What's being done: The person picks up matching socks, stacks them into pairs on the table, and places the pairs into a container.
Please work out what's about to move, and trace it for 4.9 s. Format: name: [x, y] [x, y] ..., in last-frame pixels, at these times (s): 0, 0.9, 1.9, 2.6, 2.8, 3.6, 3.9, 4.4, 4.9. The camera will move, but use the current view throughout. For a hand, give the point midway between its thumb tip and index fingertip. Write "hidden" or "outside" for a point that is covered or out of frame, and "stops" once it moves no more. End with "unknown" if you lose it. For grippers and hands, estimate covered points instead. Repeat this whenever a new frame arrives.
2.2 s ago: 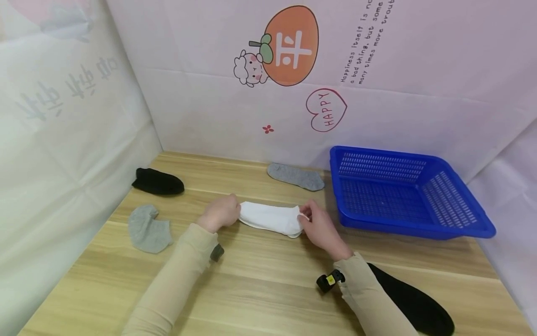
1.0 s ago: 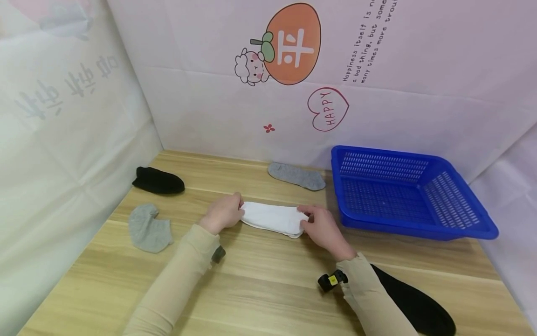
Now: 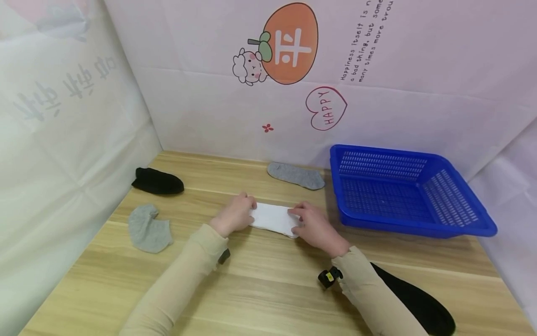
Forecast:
pair of white socks: [273, 218] [273, 211] [275, 212] [272, 212] [271, 212] [272, 213] [271, 213] [267, 210] [270, 196]
left hand: [260, 214] [259, 208] [256, 207] [254, 204] [251, 203] [253, 206] [253, 206] [249, 204] [249, 195]
right hand: [296, 220] [297, 213] [301, 210] [301, 207] [301, 207] [300, 210] [298, 213] [295, 207] [299, 192]

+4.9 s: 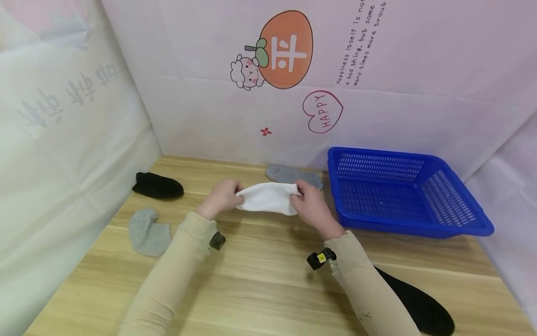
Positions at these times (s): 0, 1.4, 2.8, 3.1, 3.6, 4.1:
pair of white socks: [268, 198] [300, 177] [336, 168] [345, 157] [364, 148] [381, 145]
left hand: [247, 198] [276, 174] [308, 164] [314, 154] [330, 143] [347, 139]
right hand: [297, 194] [336, 173] [368, 159] [379, 149] [398, 142] [415, 140]

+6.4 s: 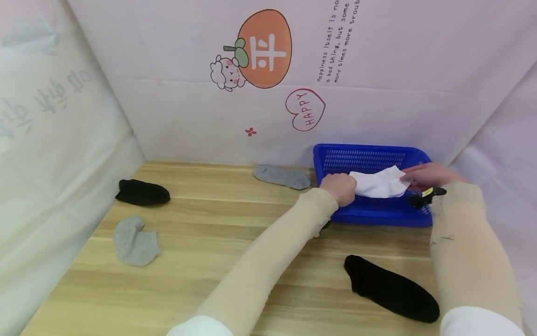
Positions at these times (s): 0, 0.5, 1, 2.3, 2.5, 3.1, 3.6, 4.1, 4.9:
pair of white socks: [378, 184] [373, 194] [362, 195] stops
black ankle sock: [390, 288] [390, 288] [390, 288] [390, 288] [390, 288] [390, 292] [377, 290] [371, 285] [335, 234]
left hand: [354, 192] [355, 188] [361, 179] [366, 221] [365, 240] [358, 275] [346, 283] [350, 257] [345, 215]

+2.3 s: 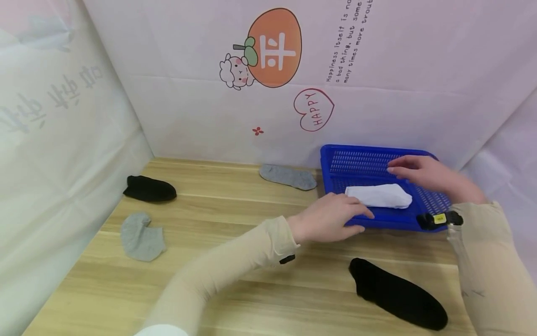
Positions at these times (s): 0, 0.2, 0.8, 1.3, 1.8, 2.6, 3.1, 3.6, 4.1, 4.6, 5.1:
black ankle sock: [397, 293] [397, 293] [399, 297] [386, 294] [380, 289] [344, 236] [336, 222] [334, 204] [323, 191] [316, 182] [302, 178]
left hand: [375, 224] [373, 243] [365, 278] [352, 286] [356, 260] [353, 217] [342, 201] [332, 182] [321, 169] [309, 160] [286, 159]
right hand: [395, 168] [394, 171] [391, 177] [387, 179] [379, 179] [373, 180] [365, 180] [355, 177] [341, 193] [338, 190] [335, 189]

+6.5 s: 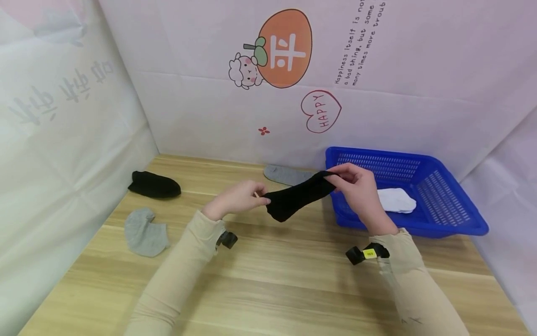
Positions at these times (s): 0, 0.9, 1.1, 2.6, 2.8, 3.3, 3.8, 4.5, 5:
black ankle sock: [300, 196] [290, 211] [284, 204] [280, 182] [278, 182] [276, 182] [275, 183] [282, 186] [282, 183]
left hand: [274, 202] [297, 192] [293, 186] [263, 155] [257, 154] [248, 159] [248, 157] [262, 174] [260, 174]
right hand: [332, 173] [307, 187] [307, 187] [304, 194] [307, 191] [308, 194] [298, 205] [307, 202] [309, 198]

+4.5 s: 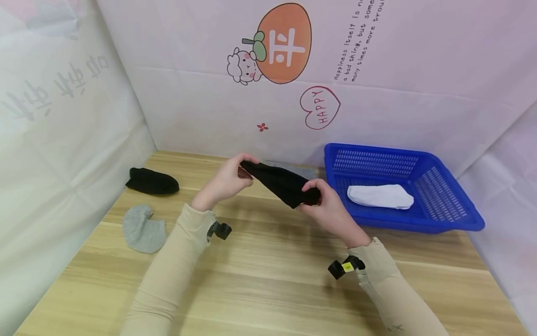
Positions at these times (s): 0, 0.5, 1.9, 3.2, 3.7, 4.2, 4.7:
black ankle sock: [281, 183] [281, 180] [281, 186] [277, 187] [275, 189] [297, 214] [294, 211]
left hand: [261, 171] [259, 170] [264, 172] [253, 173] [246, 167] [258, 176] [287, 212]
right hand: [306, 199] [308, 195] [316, 186] [317, 185] [313, 190] [307, 192] [303, 191]

